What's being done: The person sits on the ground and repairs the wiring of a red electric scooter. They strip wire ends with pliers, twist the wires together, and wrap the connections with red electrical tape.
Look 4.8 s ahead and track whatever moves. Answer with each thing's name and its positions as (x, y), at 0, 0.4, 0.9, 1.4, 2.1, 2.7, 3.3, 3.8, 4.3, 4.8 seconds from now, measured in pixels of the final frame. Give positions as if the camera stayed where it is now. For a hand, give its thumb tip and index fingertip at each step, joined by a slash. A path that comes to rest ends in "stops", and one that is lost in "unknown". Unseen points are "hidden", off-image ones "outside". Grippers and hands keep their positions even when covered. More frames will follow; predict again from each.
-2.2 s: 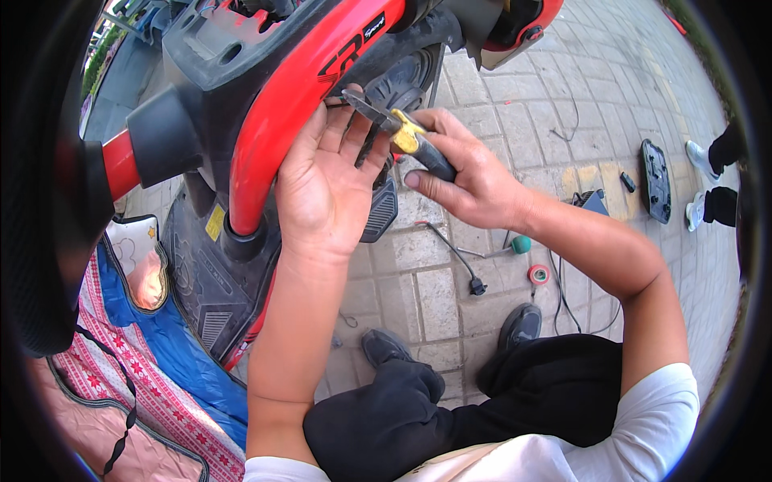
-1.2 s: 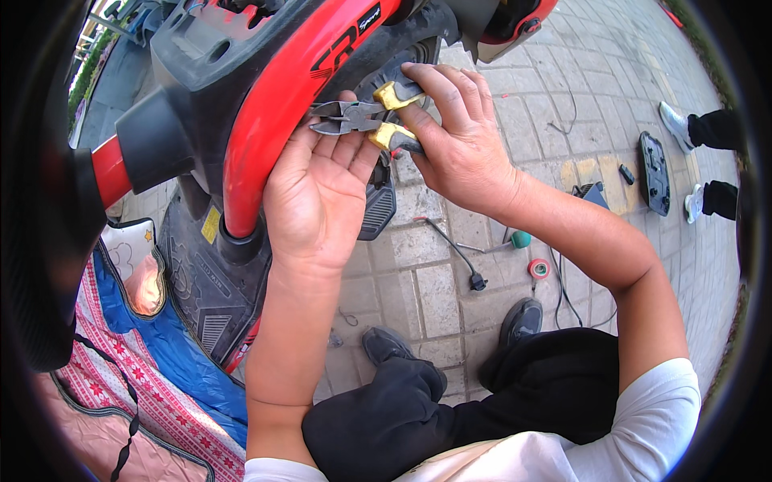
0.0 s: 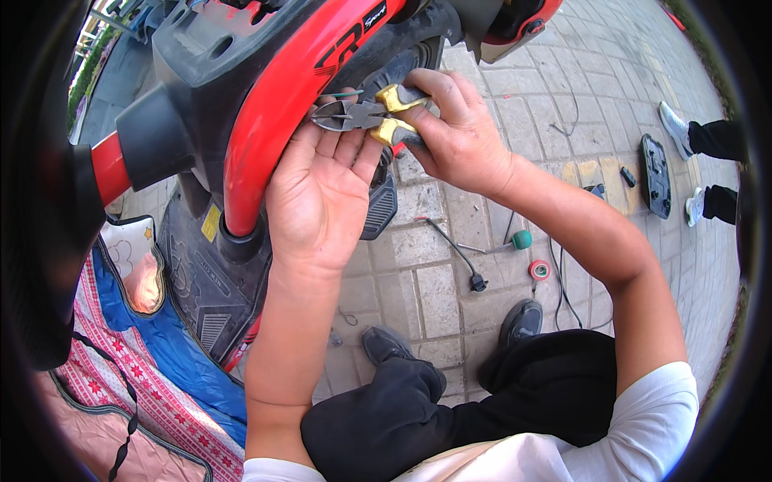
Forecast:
yellow-handled cutting pliers: (384, 116) (382, 99) (382, 100) (391, 129) (496, 226) (475, 158) (448, 168) (448, 175) (450, 180) (449, 171)
black socket with red and black wires: (381, 169) (381, 170) (379, 173) (381, 171) (376, 193) (323, 149) (351, 172) (350, 172) (350, 173) (360, 177)
left hand: (301, 116)/(328, 91) (298, 116)/(321, 87) (296, 114)/(324, 86) (312, 108)/(335, 97) (323, 149)/(338, 145) (413, 153)/(393, 123) (408, 179)/(407, 162) (404, 183)/(402, 171) (408, 192)/(405, 178) (410, 197)/(412, 183)
right hand: (411, 134)/(401, 110) (411, 101)/(391, 62) (416, 97)/(405, 83) (409, 169)/(398, 144) (514, 242)/(504, 232) (496, 199)/(477, 183) (486, 199)/(449, 164) (481, 206)/(448, 173) (474, 205)/(457, 177) (475, 183)/(448, 156)

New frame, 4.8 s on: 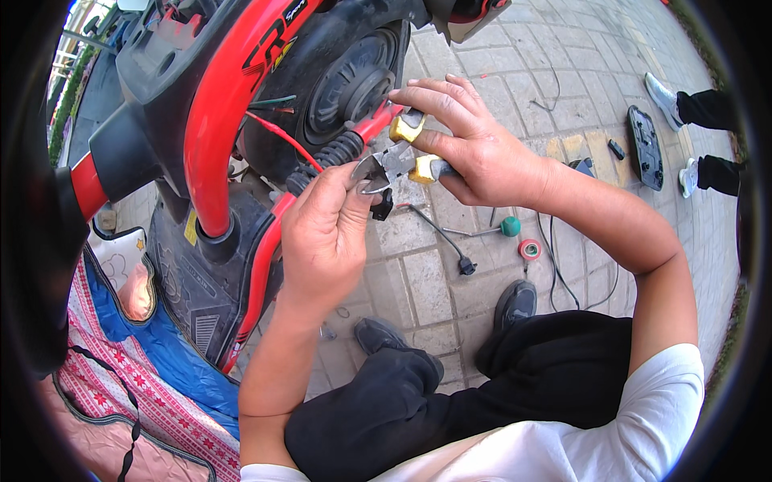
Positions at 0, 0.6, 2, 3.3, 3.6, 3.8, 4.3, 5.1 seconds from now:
yellow-handled cutting pliers: (409, 153) (421, 206) (490, 215) stops
black socket with red and black wires: (318, 167) (332, 155) (331, 152) (341, 183) (333, 184) (315, 182) (320, 180) (384, 195)
left hand: (368, 182)/(371, 168) (372, 195)/(371, 180) (349, 194)/(356, 187) (282, 130)/(281, 114) (279, 130)/(272, 116) (281, 131)/(266, 116) (278, 128)/(276, 116) (273, 124)/(281, 121)
right hand: (444, 164)/(410, 138) (469, 244)/(435, 248) (484, 163)/(487, 152) (296, 132)/(295, 115) (296, 127)/(286, 114) (300, 140)/(289, 126) (310, 133)/(294, 122) (299, 130)/(308, 111)

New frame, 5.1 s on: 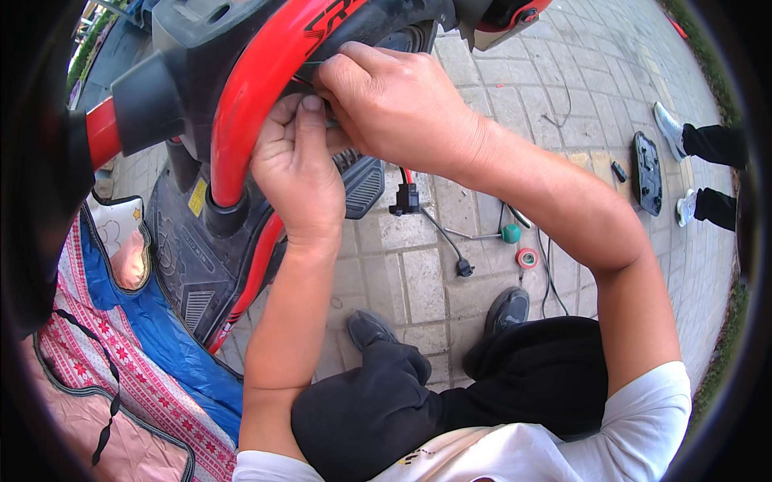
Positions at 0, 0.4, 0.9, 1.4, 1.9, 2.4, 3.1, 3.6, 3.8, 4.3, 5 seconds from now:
black socket with red and black wires: (404, 183) (381, 161) (364, 158) (364, 165) (362, 166) (349, 174) (355, 158) (348, 175) (340, 171) (329, 158) (322, 141)
left hand: (306, 99)/(313, 97) (310, 96)/(318, 98) (304, 96)/(316, 97) (299, 99)/(313, 97) (316, 116)/(312, 101) (302, 99)/(315, 103) (288, 113)/(305, 104) (297, 128)/(305, 99) (306, 128)/(312, 104) stops
right hand: (331, 108)/(343, 90) (336, 86)/(335, 79) (329, 96)/(328, 97) (336, 95)/(328, 95) (329, 100)/(325, 94) (335, 123)/(330, 111) (347, 115)/(342, 94) (343, 115)/(320, 97) (348, 118)/(329, 99) (325, 110)/(326, 101) (355, 104)/(326, 95)

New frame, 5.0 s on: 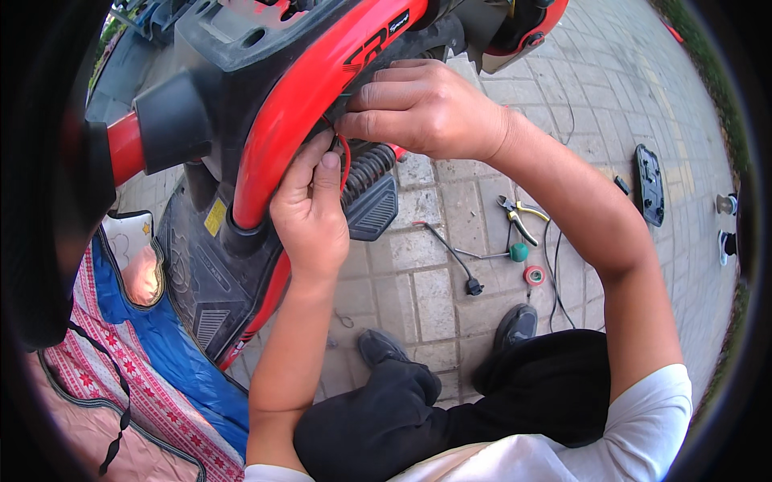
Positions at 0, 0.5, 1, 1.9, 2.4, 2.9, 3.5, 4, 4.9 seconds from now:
red electrical tape roll: (534, 276) (534, 276) (534, 276) (534, 276) (534, 276) (534, 276) (530, 274) (530, 281) (418, 181)
black socket with red and black wires: (345, 166) (340, 142) (351, 160) (346, 164) (350, 162) (338, 132) (327, 166) (361, 171) (342, 159)
left hand: (331, 155)/(330, 137) (334, 153)/(332, 131) (336, 157)/(336, 135) (329, 159)/(331, 140) (334, 156)/(336, 137) (327, 143)/(330, 134) (315, 127)/(303, 121) (296, 125)/(328, 136) (387, 205)/(380, 182)
right hand: (377, 131)/(351, 123) (344, 123)/(359, 137) (365, 140)/(361, 122) (351, 138)/(346, 126) (360, 133)/(358, 122) (348, 114)/(360, 140) (535, 285)/(536, 276) (531, 287)/(530, 278) (428, 206)/(422, 180)

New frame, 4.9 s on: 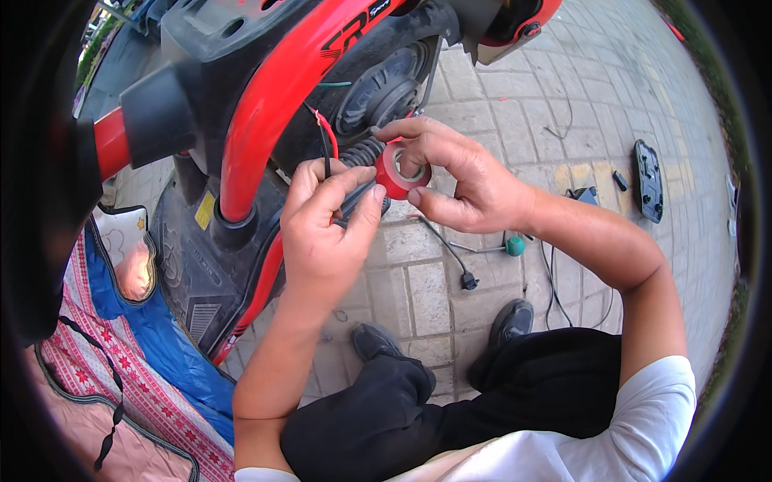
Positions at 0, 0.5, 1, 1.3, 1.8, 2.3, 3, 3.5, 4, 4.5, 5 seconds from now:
red electrical tape roll: (403, 170) (392, 181) (401, 178) (400, 177) (402, 170) (400, 182) (400, 154) (358, 161) (326, 123) (326, 127) (327, 134)
black socket with red and black wires: (329, 149) (331, 149) (331, 151) (334, 153) (334, 151) (339, 149) (349, 189) (346, 196) (355, 174) (342, 175) (326, 179)
left hand: (376, 197)/(369, 173) (358, 195)/(358, 183) (365, 190)/(362, 181) (367, 191)/(363, 181) (368, 191)/(366, 177) (365, 188)/(363, 183) (333, 174)/(336, 164) (285, 162)/(296, 163) (297, 153)/(304, 124) (296, 155)/(303, 118) (301, 163)/(299, 132)
right hand: (418, 198)/(411, 171) (409, 203)/(390, 181) (422, 199)/(404, 179) (420, 198)/(401, 179) (422, 195)/(408, 173) (415, 220)/(409, 186) (424, 174)/(418, 158) (375, 140)/(364, 150) (328, 125)/(334, 129) (337, 126)/(331, 127) (335, 144)/(331, 134)

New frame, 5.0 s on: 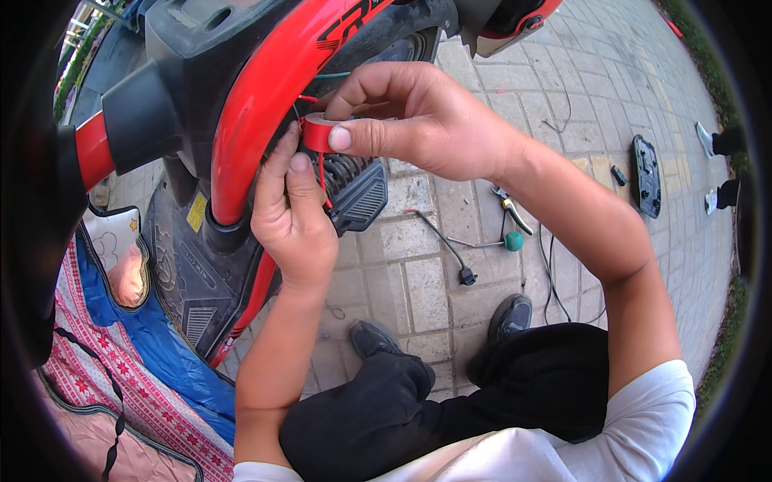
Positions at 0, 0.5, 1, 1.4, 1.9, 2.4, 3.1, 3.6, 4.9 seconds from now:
red electrical tape roll: (323, 134) (286, 162) (302, 128) (312, 121) (317, 125) (330, 124) (305, 128) (330, 122) (316, 131)
black socket with red and black wires: (322, 178) (338, 163) (356, 185) (376, 198) (354, 175) (360, 169) (393, 196) (379, 192) (387, 201)
left hand: (296, 161)/(293, 129) (366, 184)/(342, 140) (268, 138)/(309, 144) (270, 134)/(302, 140) (276, 141)/(308, 156) (299, 144)/(315, 148) (263, 138)/(323, 154) (286, 143)/(315, 158) (291, 137)/(326, 154)
right hand: (332, 143)/(327, 132) (340, 197)/(310, 140) (358, 130)/(334, 140) (320, 138)/(305, 146) (312, 137)/(303, 117) (339, 134)/(329, 96) (346, 128)/(316, 114) (354, 153)/(333, 122) (342, 153)/(318, 124)

